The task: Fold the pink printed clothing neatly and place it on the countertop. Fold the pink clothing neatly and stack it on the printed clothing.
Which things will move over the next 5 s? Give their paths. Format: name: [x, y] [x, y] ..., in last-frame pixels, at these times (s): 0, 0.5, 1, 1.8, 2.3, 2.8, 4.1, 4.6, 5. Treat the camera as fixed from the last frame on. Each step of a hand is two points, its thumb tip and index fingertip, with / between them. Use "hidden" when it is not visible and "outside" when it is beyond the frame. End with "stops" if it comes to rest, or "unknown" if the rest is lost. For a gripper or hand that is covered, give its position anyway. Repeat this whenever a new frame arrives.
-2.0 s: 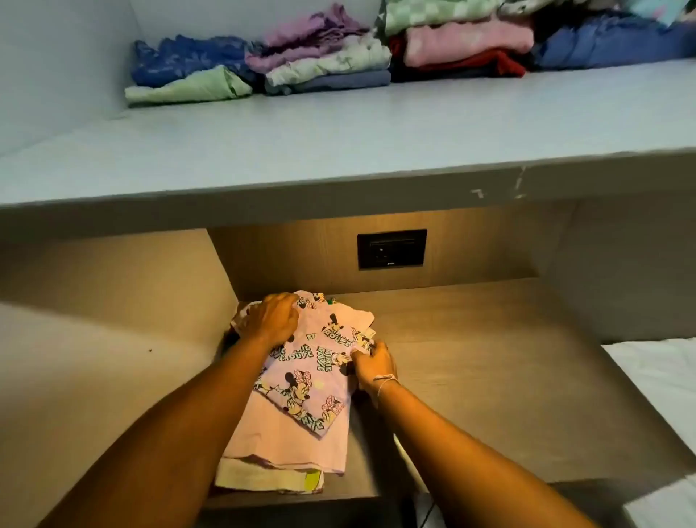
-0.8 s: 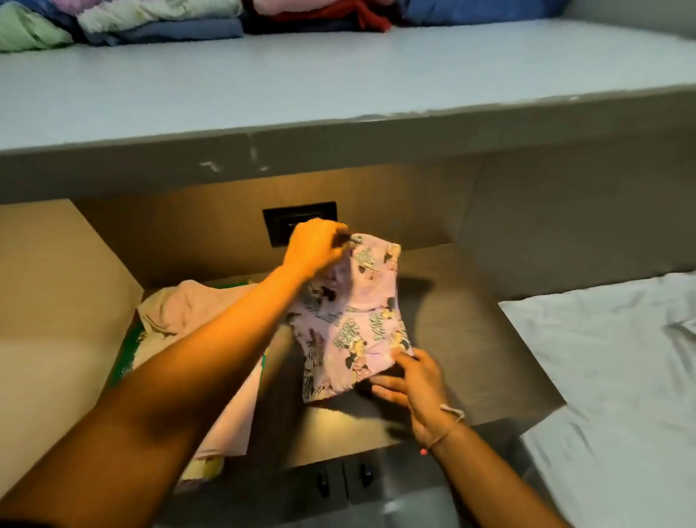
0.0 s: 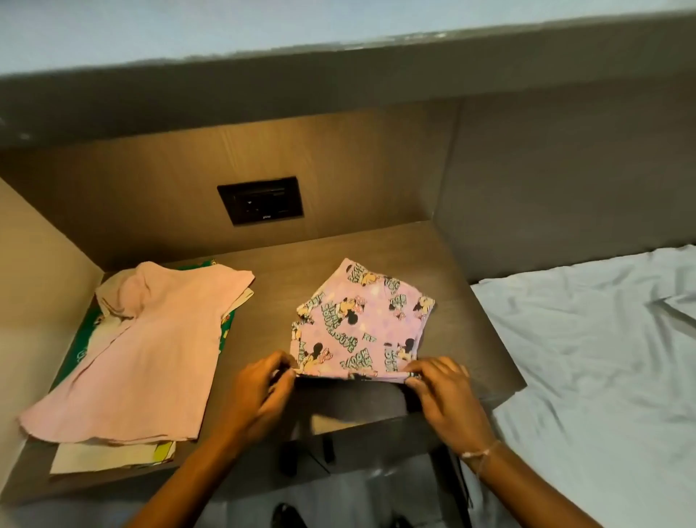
pink Minnie Mouse printed shorts: [359, 324] [367, 334] [326, 355] [340, 375] [341, 361] [465, 342] [396, 337] stops
light pink floral T-shirt: [152, 354] [152, 354] [152, 354] [152, 354] [152, 354] [152, 354] [30, 361] [36, 312] [221, 238]
left hand: [296, 369]/[301, 371] [355, 287]/[353, 265] [314, 370]/[330, 347] [322, 354]/[318, 343] [323, 364]/[307, 361] [439, 322]/[431, 299] [145, 395]/[138, 394] [13, 269]/[23, 270] [144, 250]/[150, 240]
right hand: [407, 373]/[404, 373] [427, 315]/[430, 310] [369, 388]/[363, 367] [372, 355]/[381, 349] [364, 360]/[372, 338] [465, 355]/[493, 352] [201, 337]/[184, 312] [277, 224]/[253, 207] [403, 236]/[381, 204]

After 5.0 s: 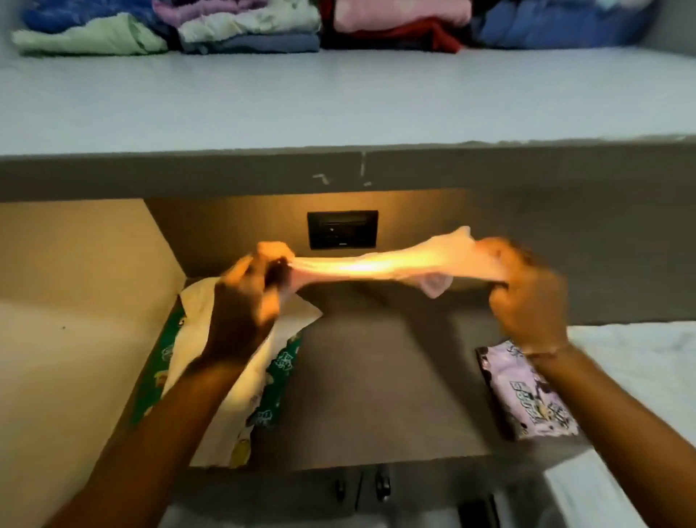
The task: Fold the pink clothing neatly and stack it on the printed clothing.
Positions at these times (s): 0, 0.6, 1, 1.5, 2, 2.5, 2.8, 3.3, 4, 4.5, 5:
light pink floral T-shirt: [391, 265] [390, 392] [384, 381] [379, 390] [390, 393] [386, 381] [387, 369] [378, 370] [390, 353] [391, 360] [396, 395]
left hand: [285, 265]/[283, 257] [363, 364]/[349, 334] [348, 352]/[331, 324] [301, 475]/[300, 468] [309, 369]/[309, 364] [329, 348]/[335, 333] [325, 345]/[326, 337] [352, 415]/[344, 378] [378, 323]/[379, 306] [371, 470]/[380, 421] [384, 456]/[380, 438]
right hand: [504, 278]/[483, 246] [421, 354]/[422, 327] [422, 340]/[426, 312] [484, 479]/[466, 447] [466, 364]/[469, 364] [437, 351]/[428, 331] [446, 347]/[442, 342] [459, 376]/[440, 356] [403, 452]/[396, 412] [404, 469]/[397, 429] [418, 451]/[413, 439]

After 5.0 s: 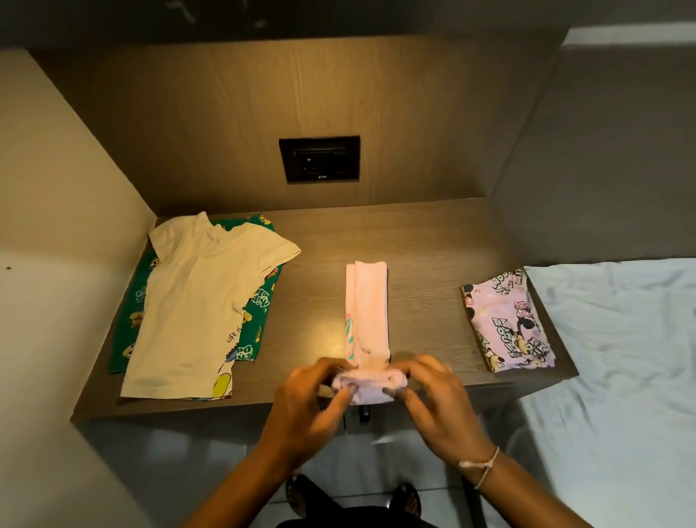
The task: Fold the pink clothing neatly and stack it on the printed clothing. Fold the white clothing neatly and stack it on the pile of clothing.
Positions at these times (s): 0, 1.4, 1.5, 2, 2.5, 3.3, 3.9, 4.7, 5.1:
light pink floral T-shirt: [368, 332] [398, 280] [436, 278] [570, 315] [574, 321] [482, 294] stops
cream white T-shirt: [199, 305] [199, 305] [199, 305] [199, 305] [199, 305] [189, 296] [206, 271] [363, 313] [360, 317]
green chipmunk printed pants: [256, 310] [256, 310] [256, 310] [256, 310] [256, 310] [256, 310] [256, 310] [256, 310] [196, 276]
left hand: [355, 389]/[353, 373] [387, 294]/[373, 277] [412, 294]/[396, 271] [506, 326]/[487, 277] [485, 323]/[467, 277] [187, 376]/[184, 373] [86, 250]/[94, 252] [281, 360]/[279, 362] [248, 303]/[231, 280]
right hand: [389, 384]/[385, 373] [412, 298]/[419, 281] [435, 297]/[445, 272] [523, 314]/[539, 291] [512, 303]/[519, 267] [233, 347]/[205, 321] [323, 188]/[298, 174] [448, 379]/[418, 344] [377, 310]/[387, 275]

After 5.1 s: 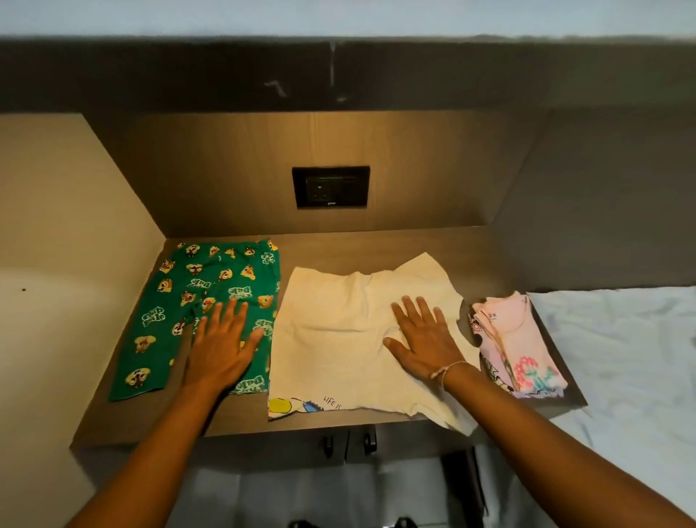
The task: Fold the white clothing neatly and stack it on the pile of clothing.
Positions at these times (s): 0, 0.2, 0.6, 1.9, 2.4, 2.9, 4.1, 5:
cream white T-shirt: [368, 343] [353, 336] [363, 335] [358, 342] [357, 345] [358, 347] [360, 324] [360, 326]
green chipmunk printed pants: [207, 299] [190, 294] [185, 313] stops
left hand: [258, 327]/[239, 303] [227, 316]/[204, 297] [303, 332]/[295, 304] [320, 331]/[316, 307] [295, 317]/[296, 301] [280, 352]/[287, 337] [362, 428]/[361, 368] [339, 291]/[333, 304]
right hand: [387, 336]/[395, 301] [372, 331]/[381, 296] [410, 327]/[411, 299] [389, 336]/[387, 311] [416, 317]/[411, 293] [438, 355]/[428, 340] [397, 430]/[381, 380] [367, 291]/[372, 288]

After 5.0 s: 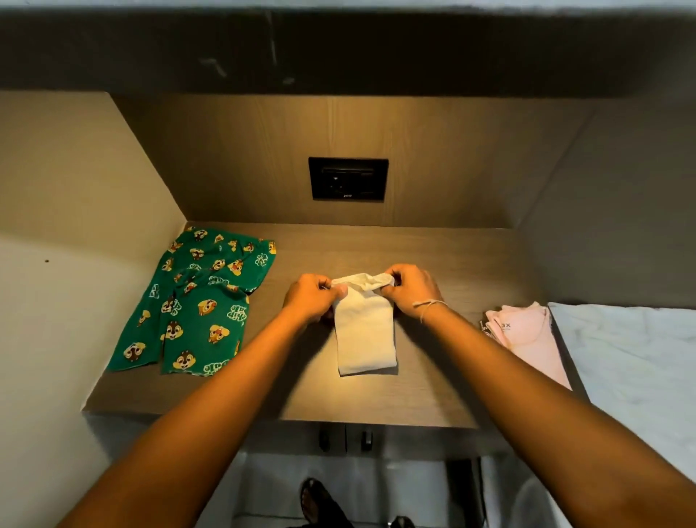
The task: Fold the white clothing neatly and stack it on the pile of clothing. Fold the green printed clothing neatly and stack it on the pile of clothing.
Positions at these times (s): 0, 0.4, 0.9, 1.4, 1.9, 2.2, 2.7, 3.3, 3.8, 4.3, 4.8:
cream white T-shirt: [364, 323] [364, 321] [369, 312] [524, 316] [530, 356] [527, 356] [537, 354] stops
green chipmunk printed pants: [198, 296] [198, 296] [198, 296] [198, 296] [198, 296] [198, 296] [198, 296] [217, 335] [294, 201] [350, 332] [348, 331]
left hand: [346, 286]/[339, 298] [350, 316]/[334, 324] [353, 313]/[344, 302] [521, 353]/[497, 289] [527, 392]/[508, 311] [526, 374]/[501, 304] [231, 367]/[219, 361] [140, 360]/[144, 358] [115, 146]/[126, 142] [238, 378]/[240, 374] [311, 276]/[311, 255]
right hand: [374, 288]/[380, 285] [370, 324]/[385, 316] [380, 325]/[390, 310] [542, 322]/[566, 291] [538, 344]/[549, 307] [546, 345]/[551, 307] [292, 305]/[284, 276] [283, 288]/[288, 287] [324, 140]/[328, 137] [380, 395]/[387, 398] [399, 329]/[412, 301]

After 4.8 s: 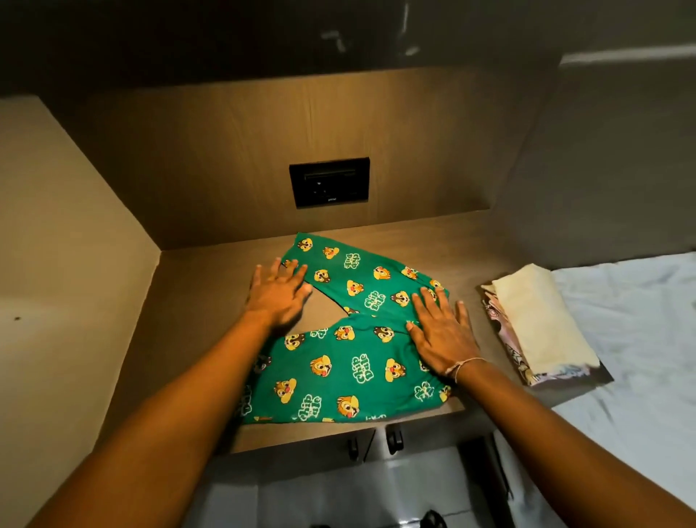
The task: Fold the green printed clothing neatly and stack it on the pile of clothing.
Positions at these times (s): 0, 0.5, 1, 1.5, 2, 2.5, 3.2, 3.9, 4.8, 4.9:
green chipmunk printed pants: [353, 335] [357, 336] [371, 349] [377, 327] [384, 325] [363, 325] [379, 348] [384, 335] [529, 317] [530, 316]
left hand: [311, 285]/[305, 264] [272, 425]/[271, 395] [262, 442]/[266, 432] [324, 255]/[318, 262] [373, 336]/[354, 308] [381, 432]/[370, 380] [367, 320]/[354, 328] [368, 327]/[361, 323] [526, 326]/[504, 289] [532, 316]/[513, 279]
right hand: [410, 322]/[416, 293] [425, 415]/[418, 387] [448, 426]/[448, 419] [456, 331]/[461, 330] [443, 344]/[442, 332] [409, 425]/[391, 369] [411, 324]/[414, 318] [404, 334]/[412, 326] [575, 320]/[576, 295] [570, 300]/[572, 271]

